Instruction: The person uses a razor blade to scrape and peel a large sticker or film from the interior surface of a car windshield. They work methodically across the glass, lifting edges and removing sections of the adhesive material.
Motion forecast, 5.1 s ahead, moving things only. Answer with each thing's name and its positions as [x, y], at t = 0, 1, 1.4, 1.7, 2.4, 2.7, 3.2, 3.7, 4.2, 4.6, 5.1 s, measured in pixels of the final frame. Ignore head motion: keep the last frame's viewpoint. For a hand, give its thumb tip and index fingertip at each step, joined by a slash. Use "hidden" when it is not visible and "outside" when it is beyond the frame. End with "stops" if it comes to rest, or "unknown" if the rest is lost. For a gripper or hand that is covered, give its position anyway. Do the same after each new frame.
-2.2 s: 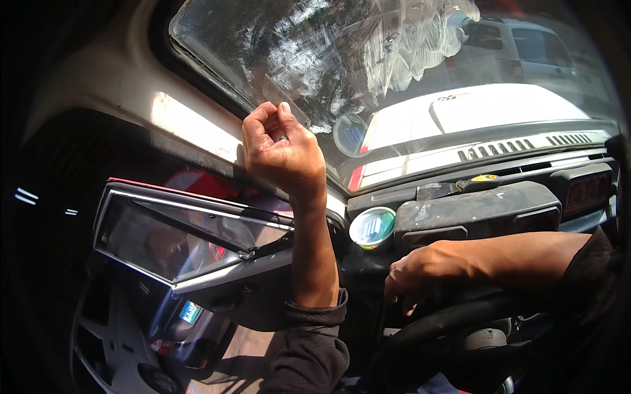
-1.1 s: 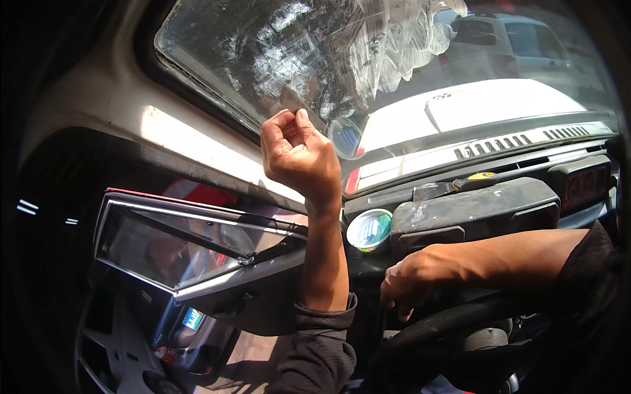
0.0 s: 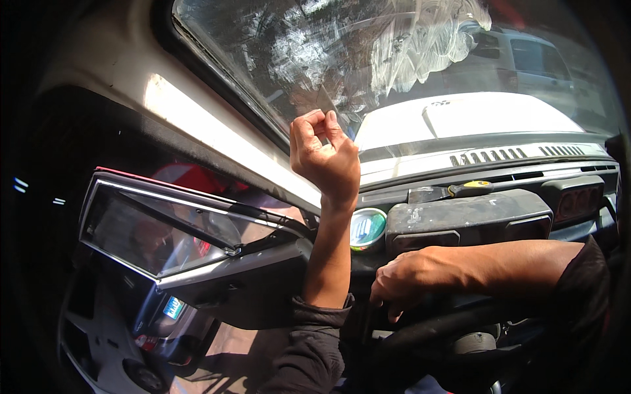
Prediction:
metal razor blade: [326, 104] [320, 100] [331, 95] [332, 100] [331, 99] [329, 96] [320, 106] [329, 98] [327, 103] [332, 90] [331, 101]
left hand: [327, 116]/[322, 119] [323, 110]/[317, 115] [331, 110]/[326, 114] [335, 110]/[330, 115] [333, 114]/[329, 120] [332, 110]/[327, 116] [325, 114]/[319, 119] [330, 107]/[324, 116] [331, 110]/[324, 118] [337, 104]/[330, 113] [334, 103]/[329, 111]

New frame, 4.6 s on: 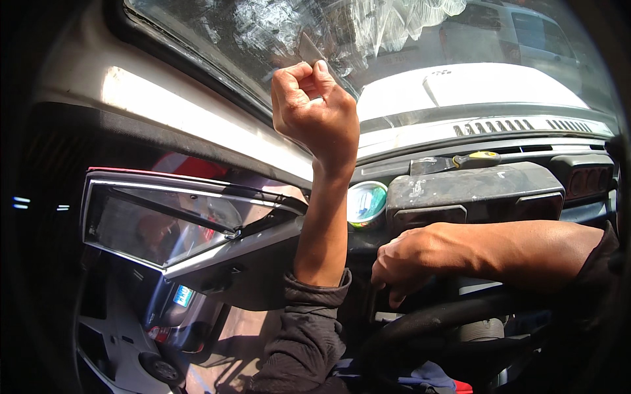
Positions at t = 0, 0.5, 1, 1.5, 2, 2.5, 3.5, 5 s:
metal razor blade: [314, 55] [315, 67] [318, 55] [327, 68] [332, 51] [336, 59] [340, 67] [286, 62]
left hand: [321, 70]/[313, 80] [318, 69]/[312, 77] [321, 71]/[316, 81] [329, 71]/[324, 81] [334, 67]/[331, 77] [341, 61]/[334, 72] [343, 65]/[338, 75] [288, 64]/[283, 72]

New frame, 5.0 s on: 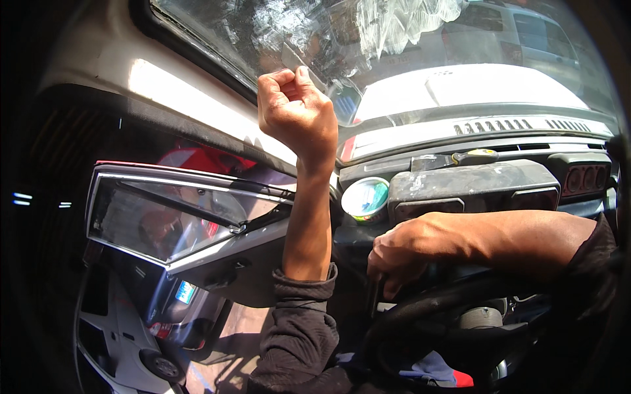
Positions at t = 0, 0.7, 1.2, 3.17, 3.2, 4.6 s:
metal razor blade: [297, 63] [293, 63] [287, 25] [266, 36] [266, 29] [259, 37]
left hand: [298, 64]/[294, 72] [294, 66]/[290, 74] [296, 49]/[287, 58] [275, 53]/[271, 63] [275, 51]/[271, 60] [267, 55]/[260, 64]
right hand: [393, 295]/[384, 280] [395, 295]/[383, 281] [400, 294]/[385, 281] [415, 300]/[397, 288] stops

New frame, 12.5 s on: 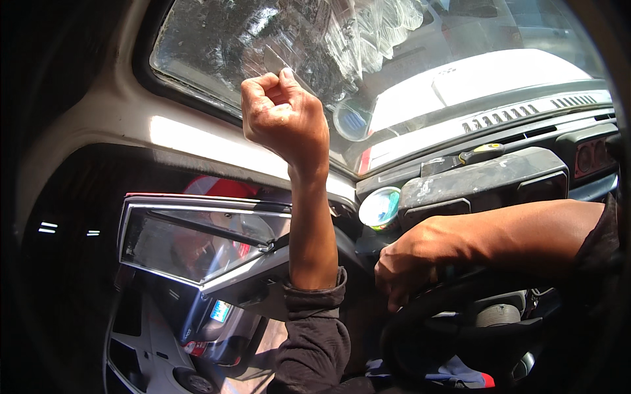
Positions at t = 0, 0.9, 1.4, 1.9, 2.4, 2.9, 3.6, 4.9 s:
metal razor blade: [280, 65] [292, 51] [295, 80] [303, 57] [330, 134] [362, 265] [372, 246] [379, 278]
left hand: [284, 63]/[278, 74] [296, 65]/[293, 75] [297, 80]/[293, 87] [309, 78]/[306, 87] [329, 132]/[322, 144] [363, 266]/[358, 270] [377, 257]/[377, 261] [397, 271]/[388, 273]

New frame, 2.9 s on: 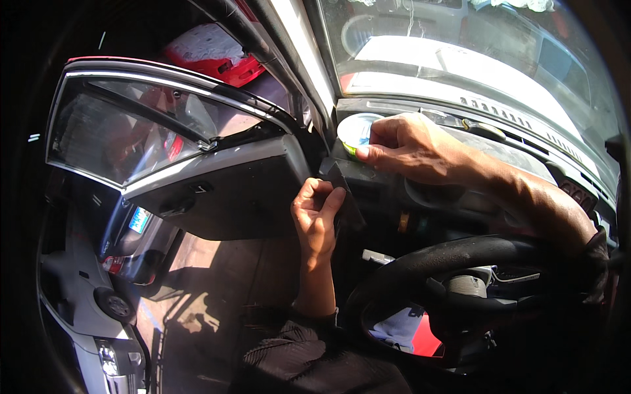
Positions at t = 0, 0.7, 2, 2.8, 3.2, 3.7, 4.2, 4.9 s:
metal razor blade: [340, 189] [363, 169] [361, 210] hidden hidden hidden hidden hidden
left hand: [342, 191]/[334, 195] [366, 184]/[364, 189] [379, 208]/[369, 208] [335, 237]/[336, 237] [338, 233]/[336, 224] [343, 238]/[338, 230] [344, 238]/[340, 234] unknown
right hand: [360, 159]/[380, 158] [366, 180]/[376, 178] [375, 219]/[367, 205] unknown

